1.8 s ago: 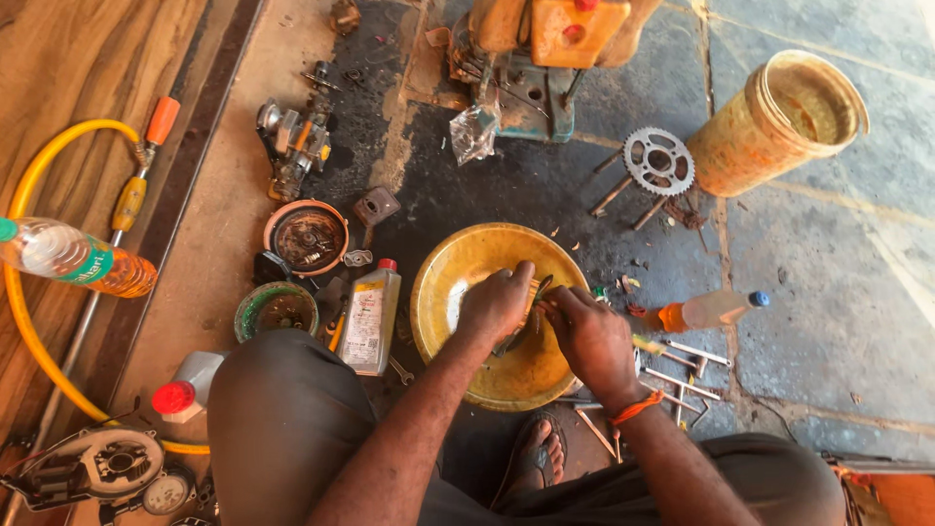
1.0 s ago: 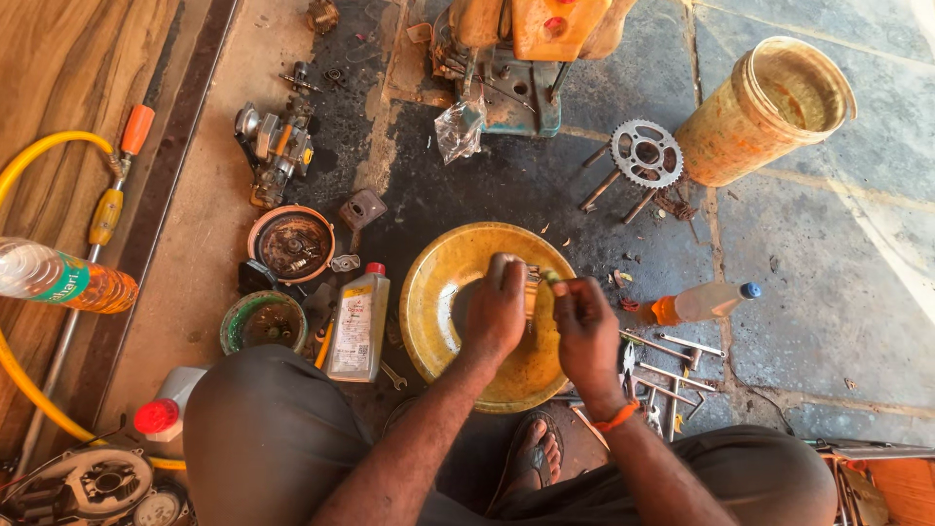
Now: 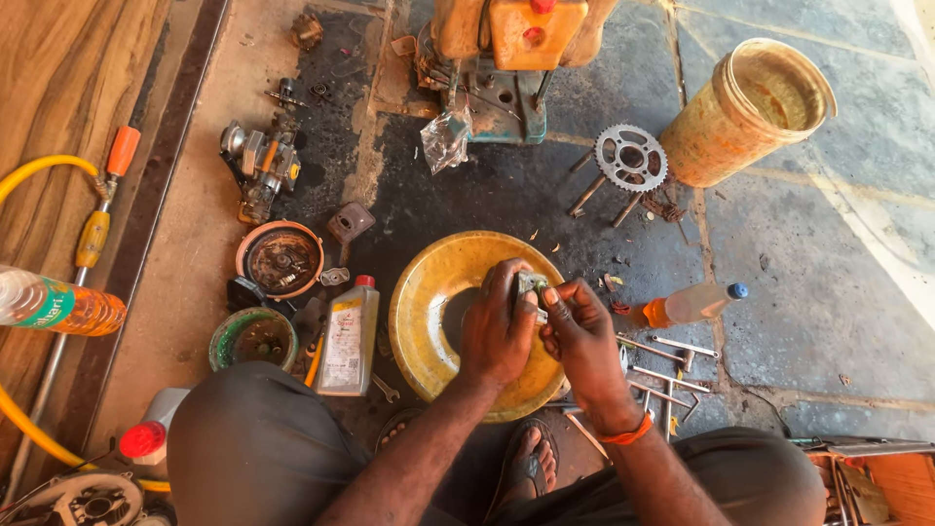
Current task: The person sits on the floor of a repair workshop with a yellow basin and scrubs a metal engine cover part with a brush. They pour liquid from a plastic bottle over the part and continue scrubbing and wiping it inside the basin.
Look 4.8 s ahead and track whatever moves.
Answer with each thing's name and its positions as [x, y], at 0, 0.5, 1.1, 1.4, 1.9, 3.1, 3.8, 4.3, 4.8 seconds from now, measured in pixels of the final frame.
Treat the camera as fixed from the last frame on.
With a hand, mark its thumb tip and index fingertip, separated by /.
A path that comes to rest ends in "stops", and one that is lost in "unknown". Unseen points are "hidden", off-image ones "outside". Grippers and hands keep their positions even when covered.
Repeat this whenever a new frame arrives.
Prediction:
metal engine cover: [532, 292] [527, 291] [519, 291] [515, 292] [500, 290] [502, 288] [510, 292] [521, 306] [520, 308]
green toothbrush: [552, 294] [550, 293] [564, 283] [556, 279] [543, 273] hidden [516, 326] [537, 305] [532, 328]
left hand: [528, 292]/[524, 266] [518, 284]/[517, 260] [511, 282]/[514, 272] [500, 277]/[503, 270] [485, 266]/[495, 271] [496, 261]/[518, 261] [499, 264]/[523, 268] [510, 275]/[529, 287] [516, 286]/[538, 287]
right hand: [546, 297]/[545, 307] [552, 298]/[554, 296] [552, 292]/[552, 300] [543, 299]/[542, 298] [537, 284]/[538, 284] [516, 308]/[527, 303] [516, 326]/[519, 334] [537, 317]/[545, 316] [527, 340]/[525, 352]

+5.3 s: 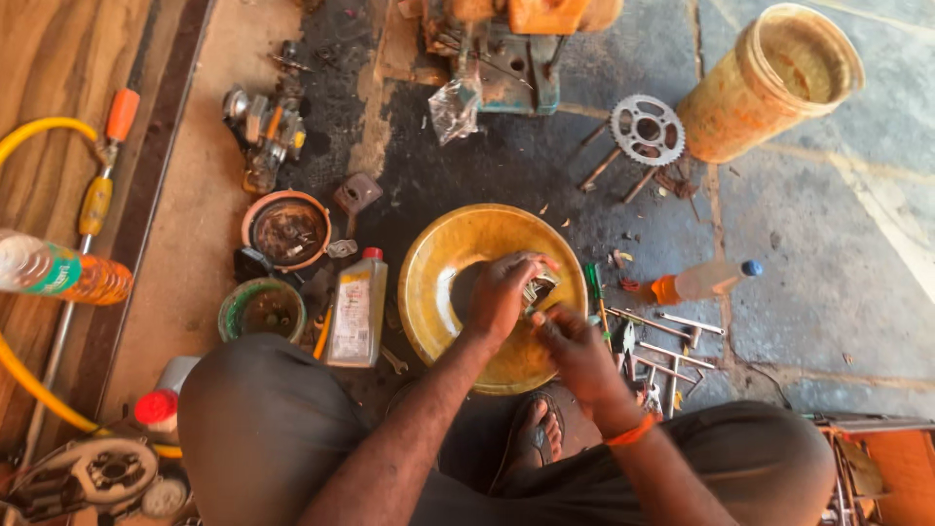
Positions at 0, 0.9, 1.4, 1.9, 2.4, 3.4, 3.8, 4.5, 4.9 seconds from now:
metal engine cover: [538, 288] [534, 290] [540, 285] [536, 290] [541, 288] [533, 292] [521, 300] [540, 283] [541, 280]
green toothbrush: [541, 321] [546, 372] [545, 375] [542, 381] [534, 382] [549, 327] [556, 300] [557, 296] [561, 294]
left hand: [531, 262]/[552, 266] [527, 263]/[546, 273] [530, 257]/[549, 266] [529, 258]/[549, 268] [535, 261]/[556, 267] [530, 266]/[553, 245] [537, 257]/[544, 274] [543, 261]/[555, 264] [547, 263]/[558, 261]
right hand: [543, 317]/[542, 327] [536, 313]/[533, 328] [531, 316]/[528, 329] [526, 330]/[521, 340] [531, 323]/[525, 342] [541, 304]/[532, 294] [543, 309]/[559, 293] [549, 301]/[558, 309] [552, 304]/[565, 311]

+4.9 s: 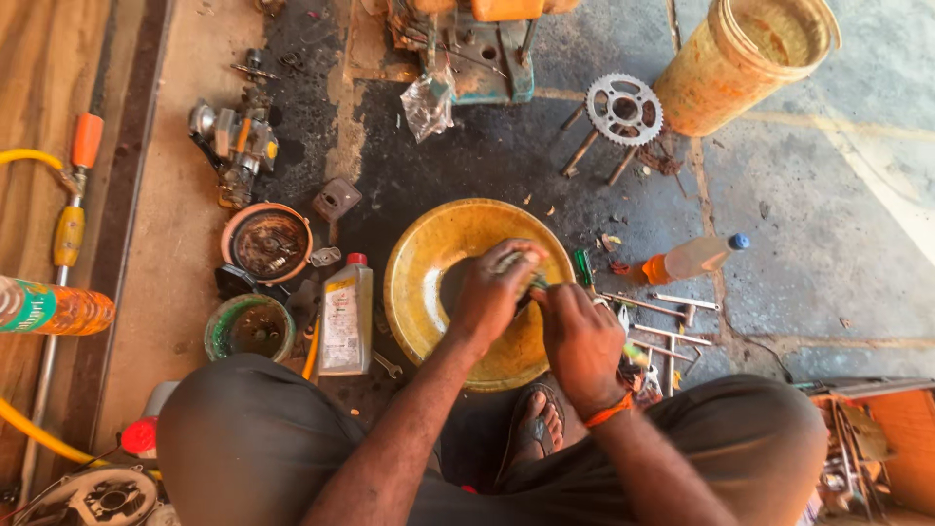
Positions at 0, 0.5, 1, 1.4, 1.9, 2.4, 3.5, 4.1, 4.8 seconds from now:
metal engine cover: [526, 276] [523, 272] [512, 269] [482, 242] [483, 246] [480, 259] [508, 259] [506, 249] [504, 265]
green toothbrush: [545, 289] [542, 300] [525, 304] [515, 307] [519, 341] stops
blue-capped plastic bottle of orange liquid: [687, 260] [687, 260] [687, 260] [687, 260] [687, 260] [687, 260] [744, 131] [697, 231] [690, 220]
left hand: [531, 258]/[542, 255] [524, 256]/[537, 256] [525, 257]/[535, 254] [467, 210]/[487, 200] [473, 230]/[498, 201] [470, 230]/[483, 241] [487, 225]/[525, 252] [491, 225]/[517, 235] [490, 224]/[505, 241]
right hand: [538, 299]/[552, 305] [534, 299]/[549, 307] [514, 309]/[516, 324] [510, 307]/[518, 310] [553, 274]/[549, 286] [710, 299]/[653, 289] [682, 184]/[699, 143] [617, 254]/[656, 197] [613, 256]/[652, 202]

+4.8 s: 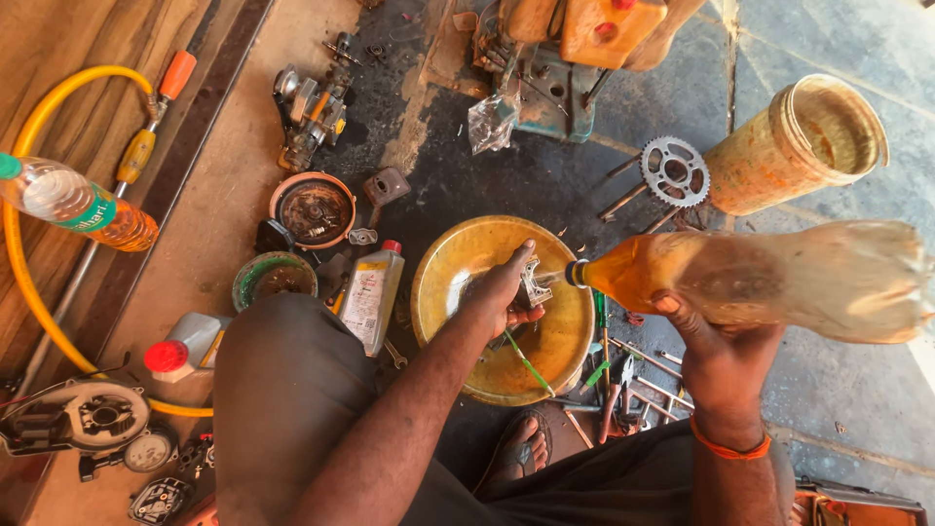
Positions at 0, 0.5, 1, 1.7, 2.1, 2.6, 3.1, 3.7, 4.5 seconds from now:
metal engine cover: [532, 286] [533, 283] [533, 278] [529, 280] [535, 281] [540, 286] [540, 284] [511, 273] [511, 269]
blue-capped plastic bottle of orange liquid: [757, 278] [769, 285] [781, 290] [771, 258] [762, 279] [765, 274] [734, 265] [666, 314] [648, 303]
left hand: [529, 245]/[537, 265] [531, 249]/[530, 259] [521, 238]/[545, 264] [525, 241]/[520, 253] [520, 249]/[530, 268] [530, 256]/[537, 267] [542, 264]/[536, 271] [494, 250]/[512, 254] [506, 257]/[513, 248]
right hand: [660, 298]/[708, 257] [675, 303]/[724, 262] [688, 300]/[744, 270] [745, 258]/[752, 231] [676, 285]/[724, 256] [676, 283]/[723, 256] [652, 279]/[690, 256] [660, 286]/[645, 307] [647, 294]/[651, 283]

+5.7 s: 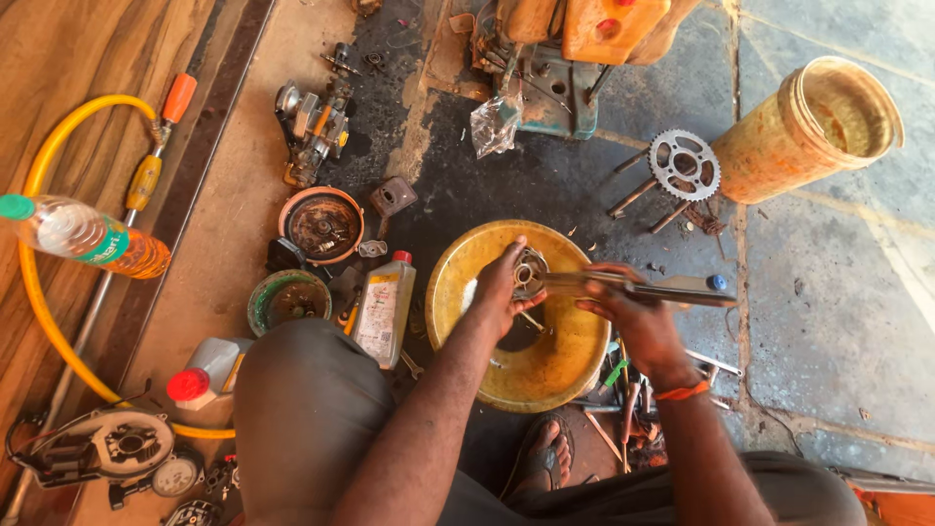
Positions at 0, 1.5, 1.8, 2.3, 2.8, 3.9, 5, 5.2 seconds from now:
metal engine cover: [527, 273] [542, 296] [542, 307] [550, 293] [563, 321] [560, 295] [554, 304] [562, 314]
dark-handled paintbrush: [631, 285] [599, 328] [575, 350] [612, 309] [600, 349] [645, 306] [640, 317] [611, 334]
left hand: [522, 239]/[534, 252] [530, 265]/[544, 279] [537, 275]/[545, 285] [551, 274]/[555, 285] [550, 281]/[567, 300] [551, 266]/[561, 276] [557, 271]/[567, 282] [554, 278]/[562, 288]
right hand: [599, 290]/[588, 267] [558, 302]/[557, 289] [565, 337]/[544, 310] [567, 318]/[557, 310] [583, 323]/[572, 296] [596, 304]/[588, 297] [589, 316]/[582, 302] [591, 324]/[582, 301]

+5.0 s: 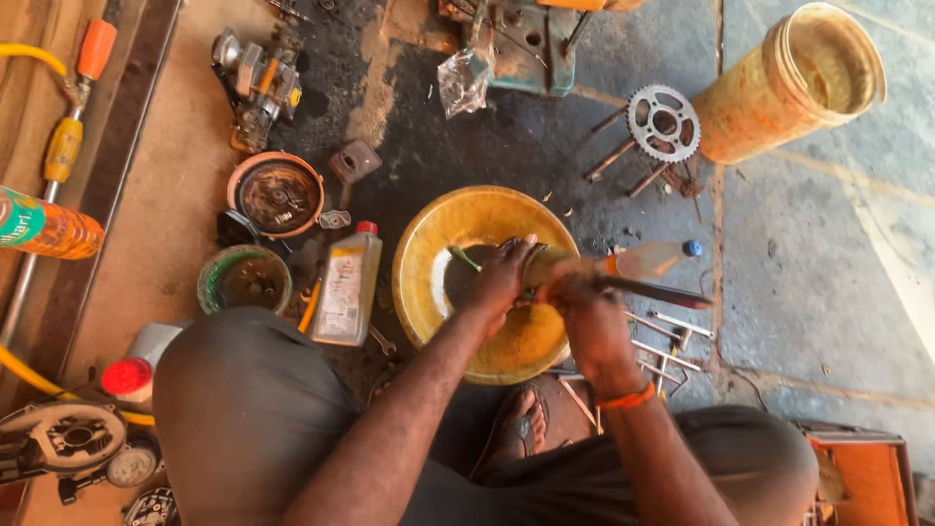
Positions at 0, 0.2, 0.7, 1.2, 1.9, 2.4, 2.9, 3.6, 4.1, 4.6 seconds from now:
metal engine cover: [526, 272] [535, 281] [528, 284] [528, 271] [515, 268] [516, 278] [505, 247] [512, 256] [501, 248] [472, 252]
dark-handled paintbrush: [614, 282] [584, 301] [571, 322] [602, 270] [548, 327] [557, 317] [632, 281] [552, 318] [567, 305] [566, 272]
left hand: [529, 237]/[539, 248] [526, 244]/[535, 254] [523, 253]/[534, 278] [513, 234]/[515, 237] [502, 233]/[511, 244] [503, 242]/[516, 259] [484, 200]/[515, 221] [509, 223]/[521, 234] [487, 214]/[506, 222] [459, 219]/[472, 234]
right hand: [561, 283]/[554, 269] [562, 292]/[552, 269] [555, 305]/[536, 274] [551, 278]/[543, 275] [542, 307]/[527, 277] [548, 297]/[532, 272] [595, 259]/[590, 251] [526, 290]/[512, 267] [518, 292]/[511, 268] [534, 273]/[529, 265]

